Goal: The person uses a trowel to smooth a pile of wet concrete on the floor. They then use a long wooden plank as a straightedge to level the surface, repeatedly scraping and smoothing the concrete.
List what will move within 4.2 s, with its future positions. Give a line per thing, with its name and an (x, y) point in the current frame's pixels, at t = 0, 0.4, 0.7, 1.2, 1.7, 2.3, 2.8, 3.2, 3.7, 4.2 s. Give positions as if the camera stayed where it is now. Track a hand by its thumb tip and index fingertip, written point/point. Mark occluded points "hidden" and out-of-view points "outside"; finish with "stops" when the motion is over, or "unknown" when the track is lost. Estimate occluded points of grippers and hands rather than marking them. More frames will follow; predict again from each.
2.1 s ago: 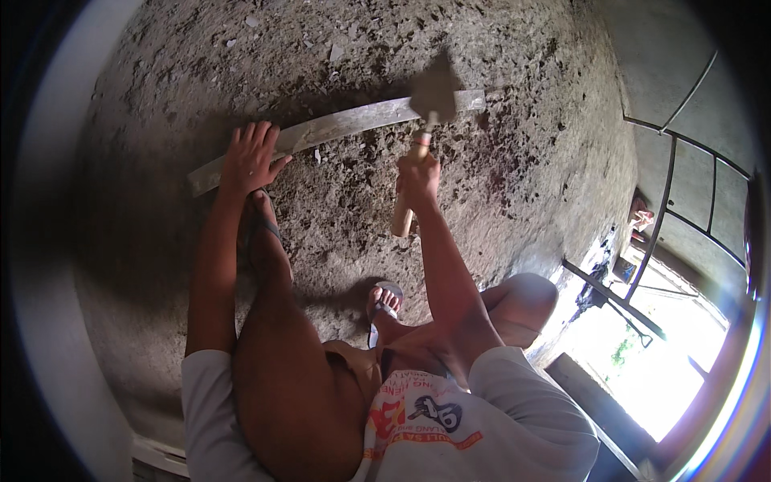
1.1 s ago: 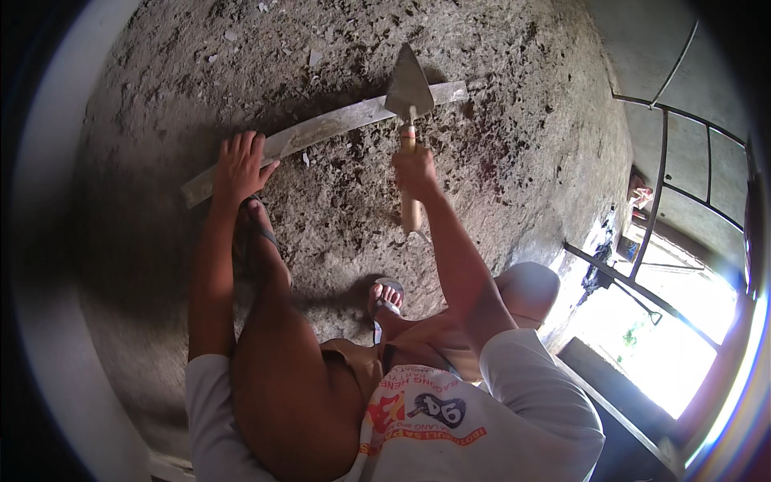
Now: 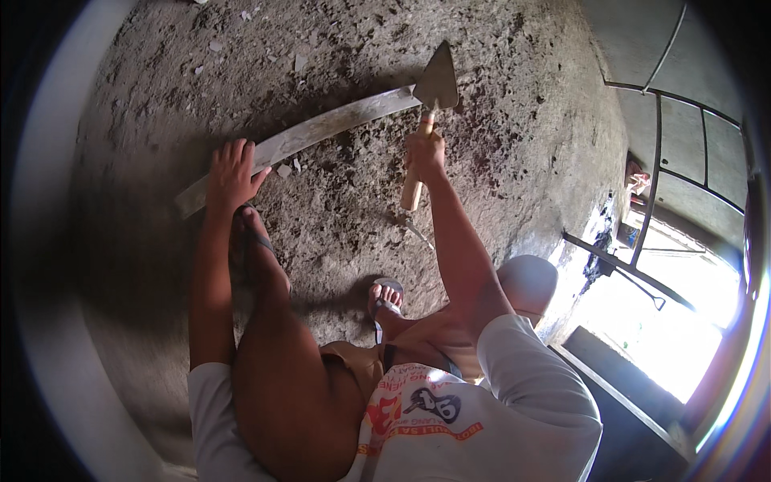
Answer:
pointed trowel with wooden handle: (431, 113) (457, 110) (457, 117) (451, 114) (451, 112) (457, 109) (459, 107) (448, 104) (448, 101) (437, 124)
long gray straightedge plank: (316, 129) (311, 130) (317, 127) (314, 127) (323, 121) (316, 118) (313, 115) (316, 112) stops
left hand: (265, 169)/(248, 144) (265, 167)/(248, 143) (265, 164)/(247, 141) (263, 163)/(247, 140) (262, 161)/(246, 138) (260, 155)/(244, 132) (258, 152)/(243, 126) (260, 150)/(246, 124) (257, 147)/(245, 119) (259, 143)/(246, 128)
right hand: (414, 134)/(416, 135) (425, 124)/(428, 129) (411, 129)/(411, 133) (411, 132)/(411, 133) (424, 128)/(425, 128) (428, 120)/(432, 124) (436, 121)/(436, 123) (434, 122)/(436, 122) (430, 117)/(435, 119) (399, 147)/(403, 149)

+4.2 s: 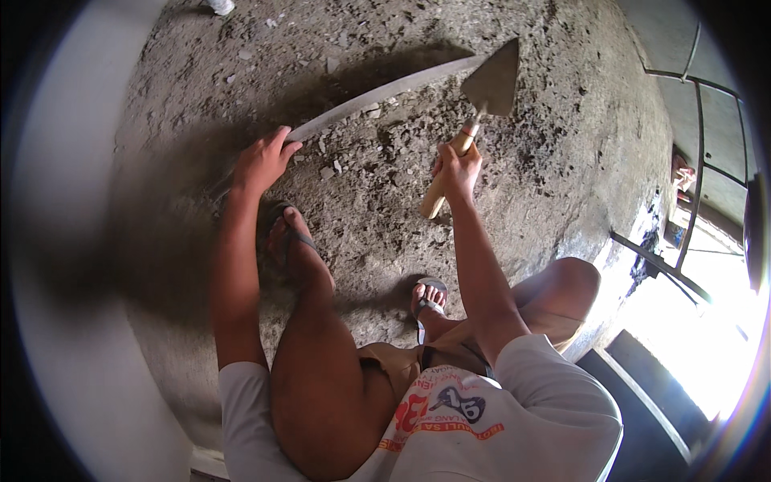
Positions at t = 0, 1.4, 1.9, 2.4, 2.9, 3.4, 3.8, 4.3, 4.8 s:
pointed trowel with wooden handle: (477, 119) (402, 114) (361, 117) (356, 118) (352, 134) (342, 123) (416, 120) (377, 128) (357, 121)
long gray straightedge plank: (349, 107) (334, 120) (331, 119) (332, 115) (334, 113) (323, 114) (359, 111) (353, 111) (355, 116)
left hand: (295, 145)/(282, 130) (283, 169)/(259, 146) (282, 167)/(258, 143) (283, 165)/(257, 140) (281, 164)/(255, 141) (275, 169)/(251, 146) (305, 156)/(282, 130) (291, 166)/(271, 143) (291, 168)/(269, 145)
right hand: (439, 144)/(443, 146) (363, 154)/(370, 150) (350, 160)/(356, 151) (352, 163)/(358, 158) (356, 170)/(360, 165) (334, 168)/(340, 162) (376, 160)/(386, 161) (352, 166)/(357, 160) (355, 164)/(358, 157)

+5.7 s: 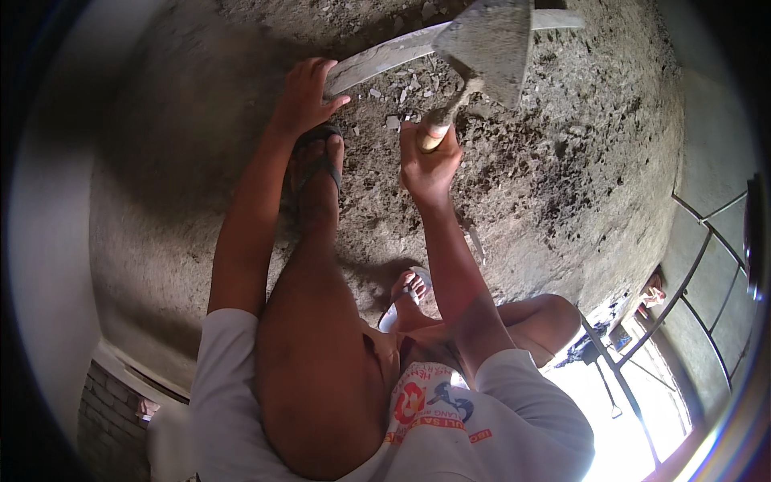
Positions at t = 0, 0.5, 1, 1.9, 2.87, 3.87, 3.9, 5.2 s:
pointed trowel with wooden handle: (464, 94) (437, 70) (449, 77) (396, 80) (389, 100) (360, 80) (360, 78) (454, 60)
left hand: (346, 98)/(335, 60) (337, 102)/(319, 72) (340, 100)/(325, 70) (337, 104)/(316, 74) (339, 104)/(322, 76) (337, 109)/(319, 78) (338, 110)/(320, 79) (345, 101)/(329, 69)
right hand: (408, 125)/(416, 126) (402, 109)/(409, 107) (409, 106)/(421, 102) (372, 132)/(383, 119) (362, 148)/(371, 140) (345, 128)/(358, 122) (347, 129)/(360, 123) (425, 87)/(439, 91)

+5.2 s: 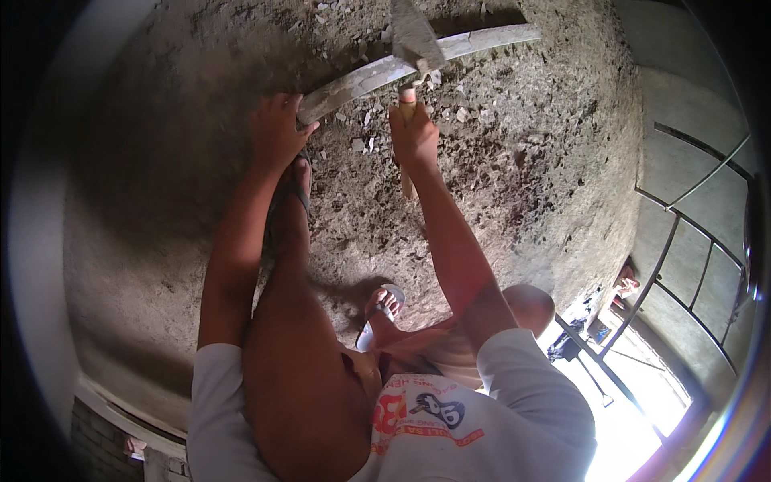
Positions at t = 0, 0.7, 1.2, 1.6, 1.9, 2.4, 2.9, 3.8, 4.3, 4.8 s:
pointed trowel with wooden handle: (414, 82) (392, 98) (401, 99) (401, 94) (394, 96) (370, 108) (374, 120) (372, 119) (375, 113) (457, 75)
long gray straightedge plank: (410, 60) (408, 56) (409, 59) (405, 56) (398, 59) (394, 64) (396, 64) (400, 65) (401, 62) (428, 48)
left hand: (311, 125)/(296, 94) (318, 125)/(301, 94) (319, 125)/(301, 97) (318, 125)/(299, 98) (315, 125)/(297, 99) (315, 124)/(298, 100) (315, 126)/(299, 100) (318, 126)/(301, 101) (318, 124)/(301, 98) (353, 105)/(341, 70)
right hand: (388, 109)/(400, 112) (375, 126)/(387, 128) (375, 122)/(386, 128) (376, 121)/(390, 124) (369, 127)/(383, 130) (344, 147)/(359, 146) (349, 157)/(364, 161) (343, 148)/(356, 146) (342, 147)/(358, 146) (425, 91)/(432, 97)

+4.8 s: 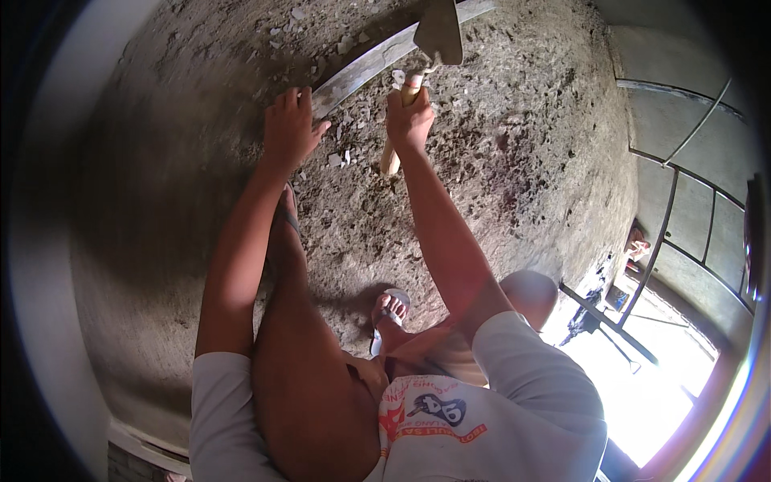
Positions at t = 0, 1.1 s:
left hand: (326, 121)/(308, 90) (310, 120)/(299, 93)

